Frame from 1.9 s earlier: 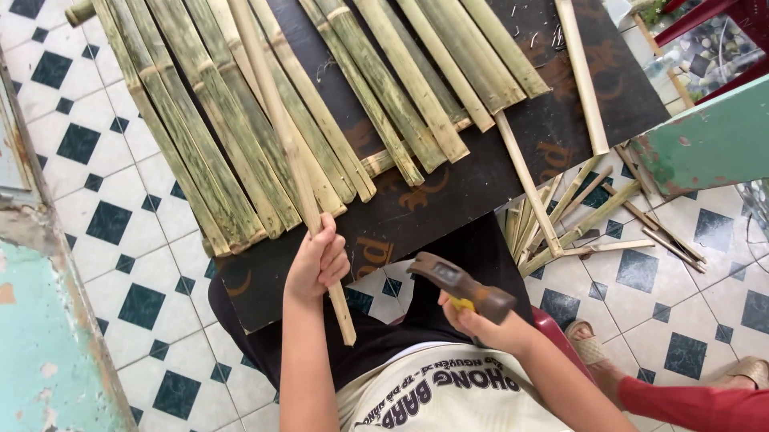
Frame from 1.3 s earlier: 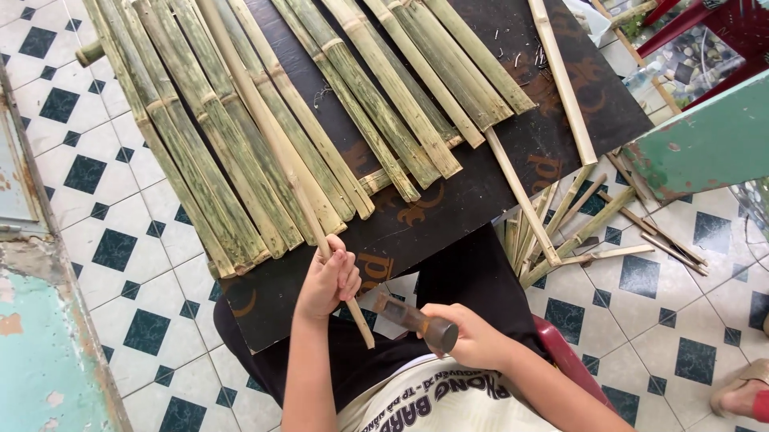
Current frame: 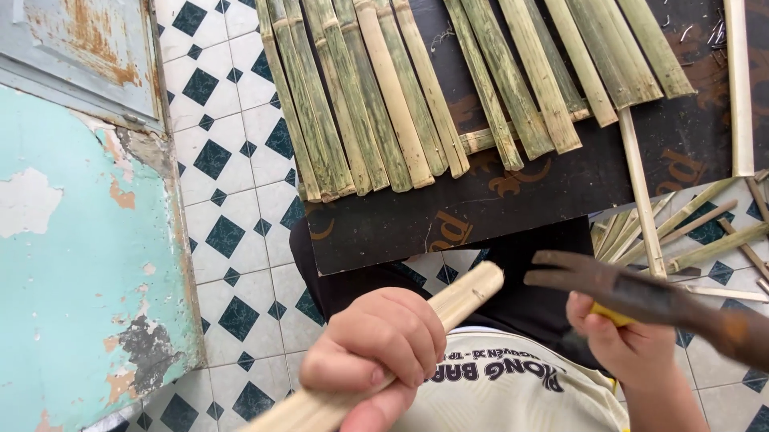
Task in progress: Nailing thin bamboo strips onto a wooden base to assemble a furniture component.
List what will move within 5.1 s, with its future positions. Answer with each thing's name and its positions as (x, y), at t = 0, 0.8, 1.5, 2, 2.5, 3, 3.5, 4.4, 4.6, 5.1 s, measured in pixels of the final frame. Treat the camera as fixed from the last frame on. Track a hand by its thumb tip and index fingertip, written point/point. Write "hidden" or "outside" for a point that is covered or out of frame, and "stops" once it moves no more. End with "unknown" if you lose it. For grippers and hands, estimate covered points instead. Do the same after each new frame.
claw hammer with yellow and black handle: (625, 307) (579, 355) (542, 344) (526, 357) (511, 364) (508, 366) (512, 371) (516, 370) (514, 367) (503, 358)
long thin bamboo strip: (384, 358) (419, 188) (438, 188) (472, 198) (417, 217) (401, 228) (419, 233) (433, 240) (439, 233) (414, 224)
left hand: outside/(373, 379) (454, 182)/(443, 210) (476, 197)/(457, 221) (486, 226)/(478, 259) (450, 260)/(437, 286) (443, 281)/(421, 290) (456, 287)/(435, 296) (468, 302)/(447, 300) (469, 296)/(449, 294) (449, 281)/(430, 285)
right hand: (587, 317)/(577, 307) (543, 368)/(560, 353) (553, 327)/(557, 330) (536, 362)/(524, 353) (512, 366)/(503, 359) (508, 371)/(499, 359) (508, 374)/(502, 364) (522, 373)/(511, 371) (521, 374)/(506, 366) (505, 359)/(513, 365)

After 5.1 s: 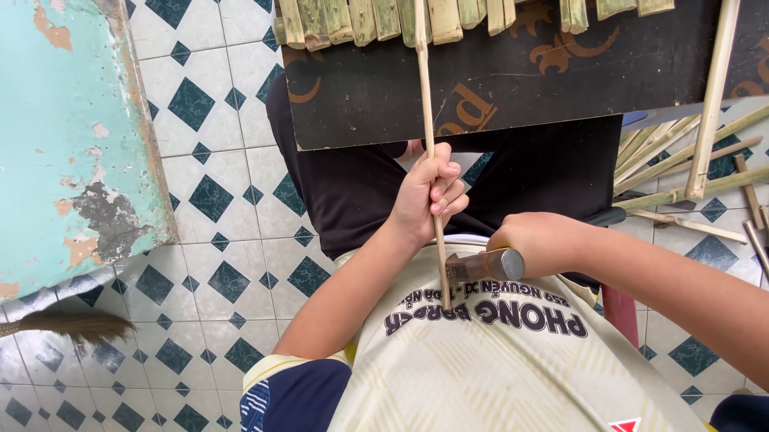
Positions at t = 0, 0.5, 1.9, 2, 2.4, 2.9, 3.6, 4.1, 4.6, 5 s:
claw hammer with yellow and black handle: (497, 263) (494, 261) (427, 224) (427, 226) (433, 225) (430, 224) (419, 224) (420, 242) (448, 262) (449, 262)
long thin bamboo strip: (427, 94) (423, 99) (315, 134) (318, 135) (326, 139) (319, 150) (310, 173) (318, 188) (362, 181) (336, 194)
left hand: (458, 172)/(433, 174) (440, 185)/(446, 180) (354, 177)/(370, 181) (355, 177)/(371, 182) (357, 180)/(372, 188) (347, 188)/(364, 196) (346, 200)/(363, 208) (354, 221)/(368, 227) (388, 229)/(402, 231) (377, 233)/(391, 238)
right hand: (499, 264)/(506, 271) (507, 262)/(502, 271) (429, 234)/(438, 232) (431, 234)/(439, 232) (433, 237)/(442, 232) (425, 236)/(443, 231) (420, 242)/(438, 234) (432, 269)/(450, 253) (453, 289)/(473, 279) (458, 288)/(472, 282)

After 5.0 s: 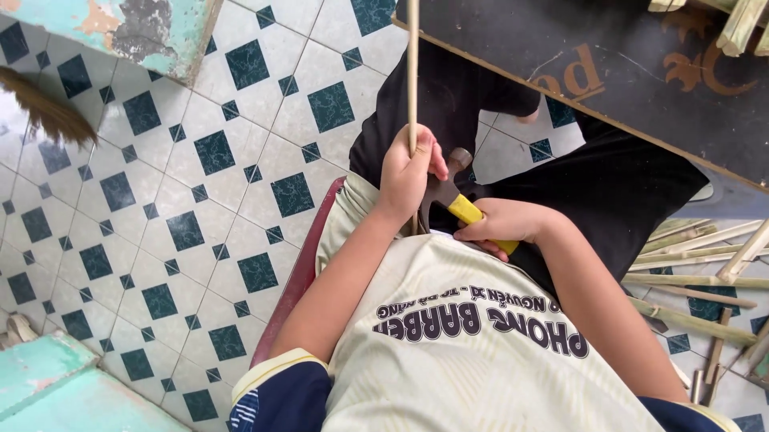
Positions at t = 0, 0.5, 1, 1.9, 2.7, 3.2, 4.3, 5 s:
claw hammer with yellow and black handle: (466, 211) (465, 215) (480, 230) (561, 235) (497, 173) (503, 150) (536, 142) (491, 149)
long thin bamboo strip: (413, 62) (389, 64) (433, 80) (409, 76) (438, 74) (440, 80) (447, 81) (459, 84)
left hand: (425, 131)/(433, 146) (408, 127)/(420, 142) (438, 132)/(442, 144) (413, 104)/(433, 127) (436, 96)/(469, 122) (448, 94)/(453, 120) (451, 93)/(452, 121) (457, 96)/(463, 129)
right hand: (458, 241)/(476, 242) (456, 241)/(461, 243) (469, 247)/(478, 250) (539, 224)/(545, 233) (491, 171)/(498, 188) (489, 152)/(514, 170) (532, 132)/(547, 154) (472, 166)/(483, 149)

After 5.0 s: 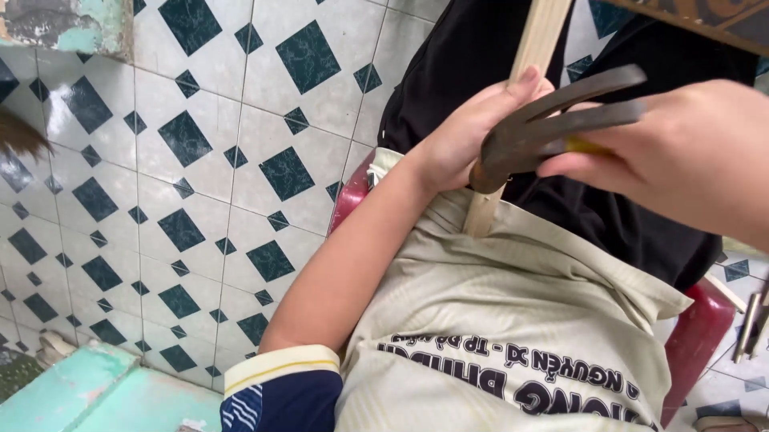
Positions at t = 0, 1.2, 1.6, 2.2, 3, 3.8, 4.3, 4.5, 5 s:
claw hammer with yellow and black handle: (583, 142) (563, 196) (647, 215) (642, 234) (646, 227) stops
long thin bamboo strip: (537, 46) (600, 44) (580, 59) outside (657, 8) (650, 12) (643, 12) (639, 11) outside
left hand: (535, 70)/(544, 123) (579, 106)/(562, 140) (576, 94)/(568, 128) (564, 206)/(560, 150) (504, 235)/(539, 184) (501, 223)/(535, 184) (505, 228)/(534, 187) (503, 230)/(533, 188) (506, 209)/(546, 149)
right hand: (554, 174)/(565, 138) (565, 212)/(574, 198) (615, 243)/(614, 204) (622, 231)/(618, 254) (615, 214)/(638, 251) (615, 212)/(636, 250) (615, 211)/(637, 248) (614, 210)/(634, 246) (618, 217)/(610, 238)

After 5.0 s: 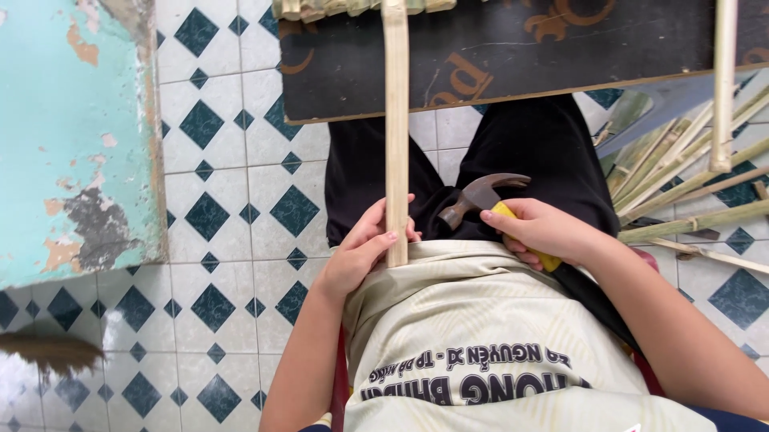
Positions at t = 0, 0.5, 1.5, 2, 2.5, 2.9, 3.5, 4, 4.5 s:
claw hammer with yellow and black handle: (505, 215) (506, 215) (500, 217) (502, 218) (504, 219) (511, 222) (485, 99) (506, 64) (500, 68)
long thin bamboo strip: (396, 102) (418, 101) (409, 77) (404, 65) (403, 72) (397, 63) (380, 66) (381, 63) (387, 52)
left hand: (394, 236)/(406, 194) (422, 240)/(432, 211) (427, 229)/(420, 194) (418, 221)/(413, 190) (410, 213)/(417, 191) (392, 210)/(403, 194) (373, 208)/(387, 192) (380, 205)/(392, 192) (385, 206)/(399, 206)
right hand: (486, 217)/(494, 234) (487, 216)/(496, 234) (485, 220)/(489, 238) (485, 222)/(492, 241) (487, 222)/(492, 240) (501, 243)/(507, 242) (468, 121)/(482, 86) (464, 75)/(485, 49) (464, 74)/(487, 50)

